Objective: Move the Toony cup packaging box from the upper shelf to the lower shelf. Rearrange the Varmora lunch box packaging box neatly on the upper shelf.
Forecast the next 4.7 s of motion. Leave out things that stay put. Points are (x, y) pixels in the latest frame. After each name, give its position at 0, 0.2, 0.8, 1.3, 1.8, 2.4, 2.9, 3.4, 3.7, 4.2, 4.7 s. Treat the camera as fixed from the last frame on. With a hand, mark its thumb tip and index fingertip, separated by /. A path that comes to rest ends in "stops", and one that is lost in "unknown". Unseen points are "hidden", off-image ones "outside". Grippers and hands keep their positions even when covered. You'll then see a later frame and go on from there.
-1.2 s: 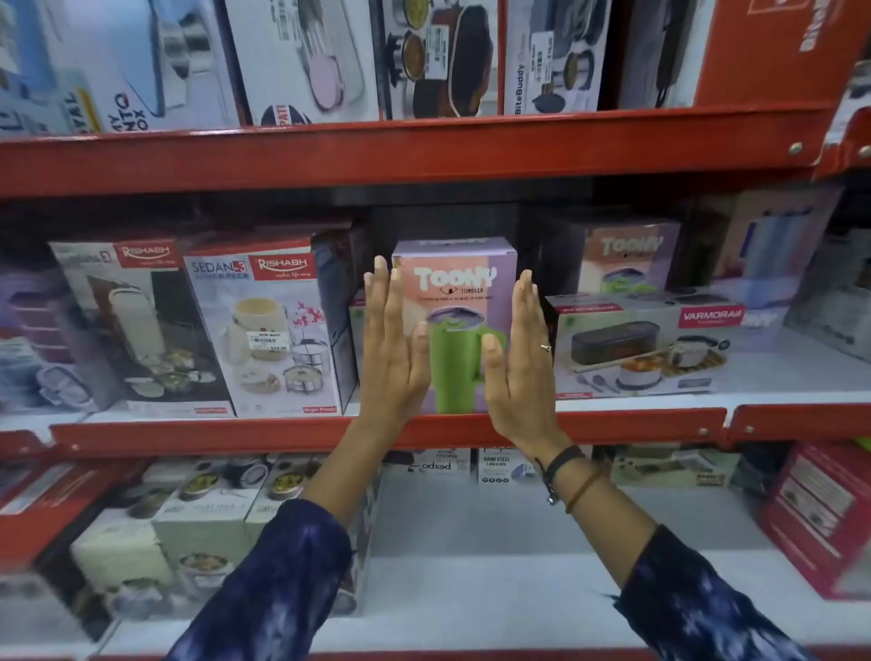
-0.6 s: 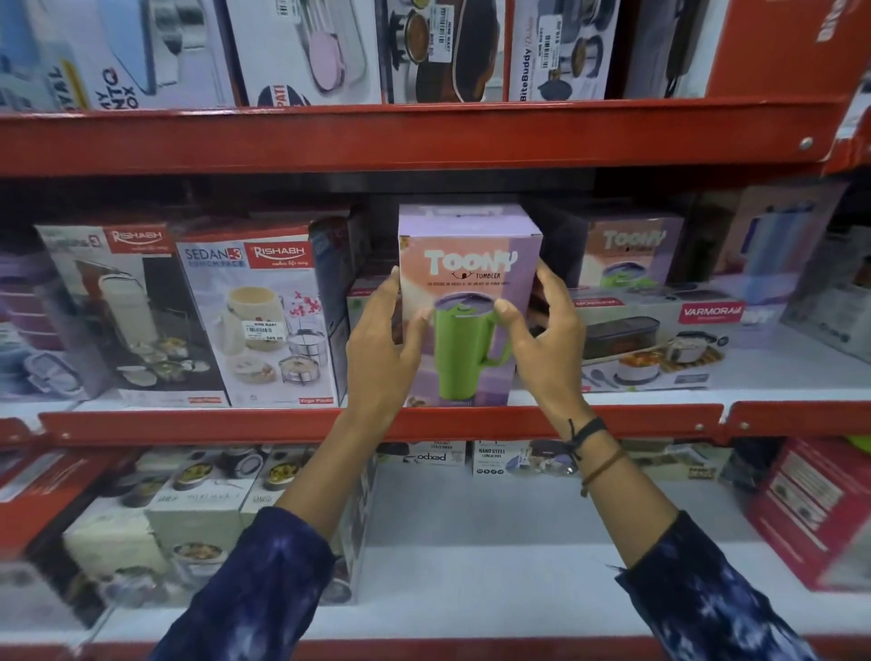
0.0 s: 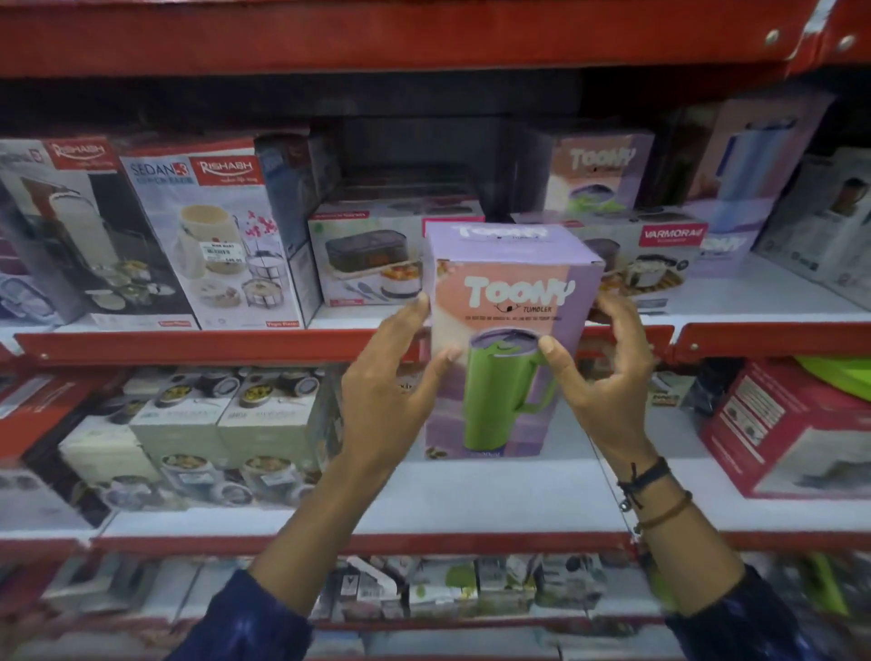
purple Toony tumbler box: (504, 343) (524, 403) (520, 450) (514, 454) stops
Varmora lunch box package: (629, 263) (629, 263) (629, 263) (629, 263) (605, 263) (593, 236) (528, 311) (471, 294) (401, 264) (386, 275) (391, 276)
left hand: (454, 348)/(424, 301) (483, 418)/(463, 372) (476, 459)/(475, 431) (500, 416)/(494, 395) (524, 270)/(496, 252) (492, 254)/(475, 228) (428, 317)/(409, 291) (372, 309)/(345, 278) (334, 291)/(289, 250) (354, 308)/(321, 262) (382, 348)/(379, 319)
right hand: (548, 333)/(581, 296) (564, 401)/(590, 369) (550, 455)/(564, 425) (581, 422)/(596, 394) (661, 265)/(702, 240) (681, 248)/(720, 216) (628, 316)/(652, 280) (571, 301)/(598, 266) (490, 283)/(511, 243) (476, 295)/(478, 232) (502, 323)/(524, 277)

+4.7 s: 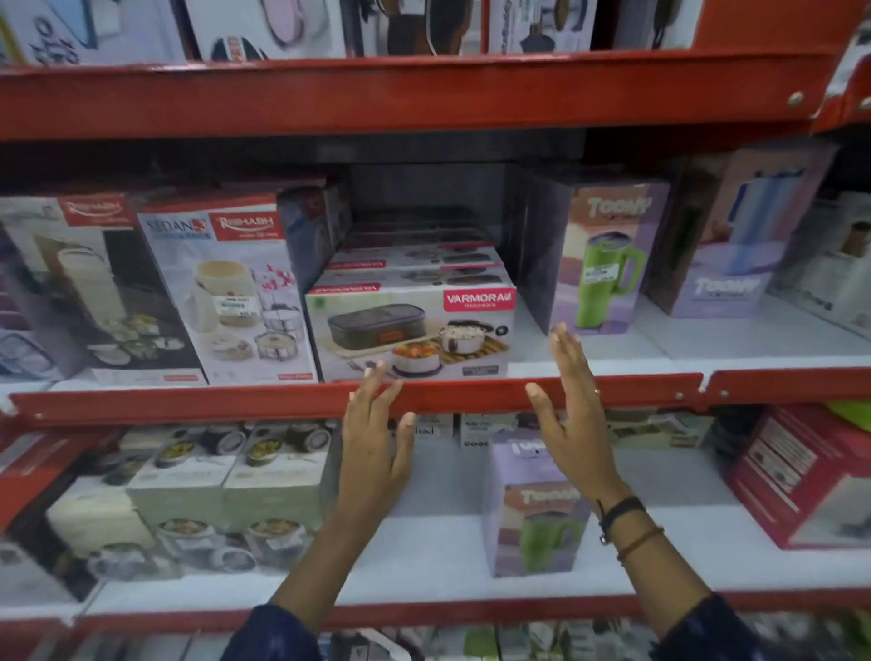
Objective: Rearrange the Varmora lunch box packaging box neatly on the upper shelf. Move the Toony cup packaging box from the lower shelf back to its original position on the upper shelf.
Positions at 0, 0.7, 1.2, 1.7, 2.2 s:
purple Toony tumbler box: (536, 508) (544, 511) (545, 475) (554, 455) (667, 267)
left hand: (408, 409)/(403, 377) (511, 537)/(502, 499) (504, 483)/(487, 449) (504, 444)/(492, 416) (596, 299)/(574, 265)
right hand: (534, 380)/(555, 332) (598, 511)/(586, 494) (614, 465)/(600, 442) (630, 431)/(615, 403) (713, 302)/(779, 248)

